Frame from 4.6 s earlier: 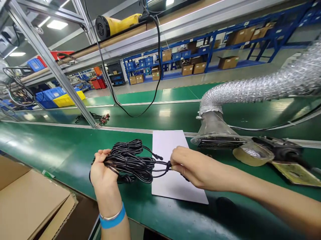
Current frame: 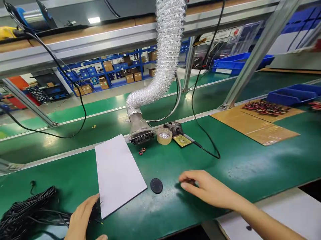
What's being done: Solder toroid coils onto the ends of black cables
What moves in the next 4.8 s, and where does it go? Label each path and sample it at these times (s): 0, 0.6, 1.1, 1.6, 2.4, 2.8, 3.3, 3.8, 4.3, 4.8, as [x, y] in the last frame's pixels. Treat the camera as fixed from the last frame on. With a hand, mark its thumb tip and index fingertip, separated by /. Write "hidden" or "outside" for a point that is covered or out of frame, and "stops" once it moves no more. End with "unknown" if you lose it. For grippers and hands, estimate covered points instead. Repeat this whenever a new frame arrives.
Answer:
white rectangular board: [118, 173] [118, 166] [120, 165] stops
copper-wound toroid coil: [141, 153] [142, 153] [156, 168] [157, 182] [157, 183] [158, 183] [157, 183] [158, 183] [159, 184] [156, 186]
left hand: [103, 226]/[100, 195] [144, 193]/[140, 171] [136, 197]/[138, 175] [158, 196]/[155, 182] [155, 189]/[155, 183] [155, 184]/[156, 191] [157, 190]/[155, 195] [158, 191]/[159, 195] [156, 189]/[159, 189] [154, 191]/[156, 190]
right hand: [184, 186]/[181, 188] [145, 153]/[147, 150] [158, 170]/[156, 169] [159, 188]/[159, 183] [166, 187]/[157, 181] [165, 184]/[160, 183] [162, 182]/[164, 188] [168, 183]/[160, 186] [167, 181]/[160, 181] [162, 181]/[164, 187]

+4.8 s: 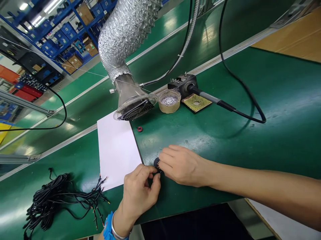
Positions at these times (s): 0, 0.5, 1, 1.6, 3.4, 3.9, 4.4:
single coiled black cable: hidden hidden hidden hidden [19, 201] hidden outside
grey and black soldering iron: [210, 97] [210, 97] [209, 96] [265, 105] hidden [80, 223] [143, 195]
thin silver solder wire: [85, 72] [85, 72] [85, 72] [66, 68] outside hidden hidden
left hand: [155, 175]/[157, 173] [151, 167]/[152, 166] [147, 166]/[148, 163] [138, 100]/[142, 96] [22, 206]/[18, 199] unknown
right hand: [163, 165]/[167, 169] [184, 124]/[183, 124] [196, 93]/[198, 86] [224, 93]/[238, 86] unknown

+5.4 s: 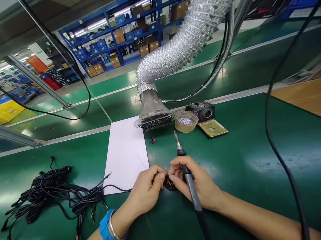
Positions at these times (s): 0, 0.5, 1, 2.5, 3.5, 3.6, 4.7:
grey and black soldering iron: [191, 185] [191, 186] [192, 192] [185, 197] [185, 196] [188, 199] [245, 197]
thin silver solder wire: [113, 123] [113, 131] [114, 133] [117, 129] [116, 126] [115, 129] [115, 133]
left hand: [164, 173]/[167, 180] [168, 176]/[170, 185] [164, 172]/[165, 181] [166, 188]/[169, 193] [167, 184]/[164, 194] [168, 185]/[167, 191] [163, 179]/[163, 184]
right hand: [173, 176]/[172, 165] [171, 176]/[173, 167] [172, 181]/[172, 177] [172, 184]/[164, 182] [173, 184]/[166, 181] [173, 184]/[168, 186] [200, 184]/[196, 180]

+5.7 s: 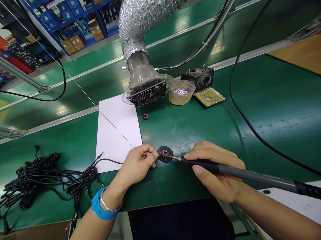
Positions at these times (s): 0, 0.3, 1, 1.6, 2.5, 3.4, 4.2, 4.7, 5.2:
grey and black soldering iron: [238, 173] [239, 178] [238, 170] [181, 172] [225, 183] [258, 184] [259, 196] [266, 195] [192, 164]
thin silver solder wire: [99, 111] [100, 111] [100, 112] [98, 111] [99, 113] [101, 118] [101, 118] [102, 118] [101, 107]
left hand: [157, 154]/[157, 159] [157, 154]/[157, 159] [158, 153]/[157, 160] [158, 156]/[158, 164] [160, 157]/[160, 165] [162, 158]/[162, 166] [163, 158]/[163, 166] [163, 158]/[164, 167] [160, 152]/[160, 161]
right hand: [196, 164]/[186, 160] [199, 169]/[188, 162] [196, 154]/[189, 140] [167, 160]/[155, 155] [192, 154]/[184, 146] [209, 172]/[201, 166] [211, 180]/[201, 172] [214, 177]/[207, 166] [172, 151]/[164, 151]

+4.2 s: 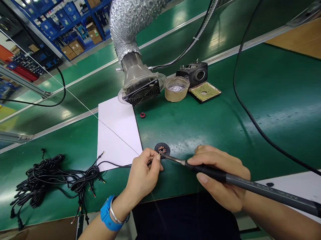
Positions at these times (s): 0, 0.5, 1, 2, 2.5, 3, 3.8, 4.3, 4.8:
grey and black soldering iron: [243, 184] [248, 183] [186, 158] [185, 171] [237, 166] [247, 164] [248, 170] [250, 170] [251, 170]
thin silver solder wire: [98, 119] [99, 119] [97, 109] [98, 111] [99, 114] [101, 118] stops
left hand: [159, 155]/[160, 162] [159, 155]/[160, 163] [156, 149]/[156, 158] [162, 153]/[160, 159] [164, 145]/[160, 152] [165, 146]/[161, 154] [165, 148]/[162, 154] stops
right hand: [201, 173]/[190, 165] [204, 169]/[194, 159] [167, 147]/[158, 147] [167, 156]/[154, 155] [195, 148]/[187, 133] [204, 157]/[197, 151] [205, 161]/[194, 154] [206, 161]/[196, 153] [206, 160]/[197, 153]

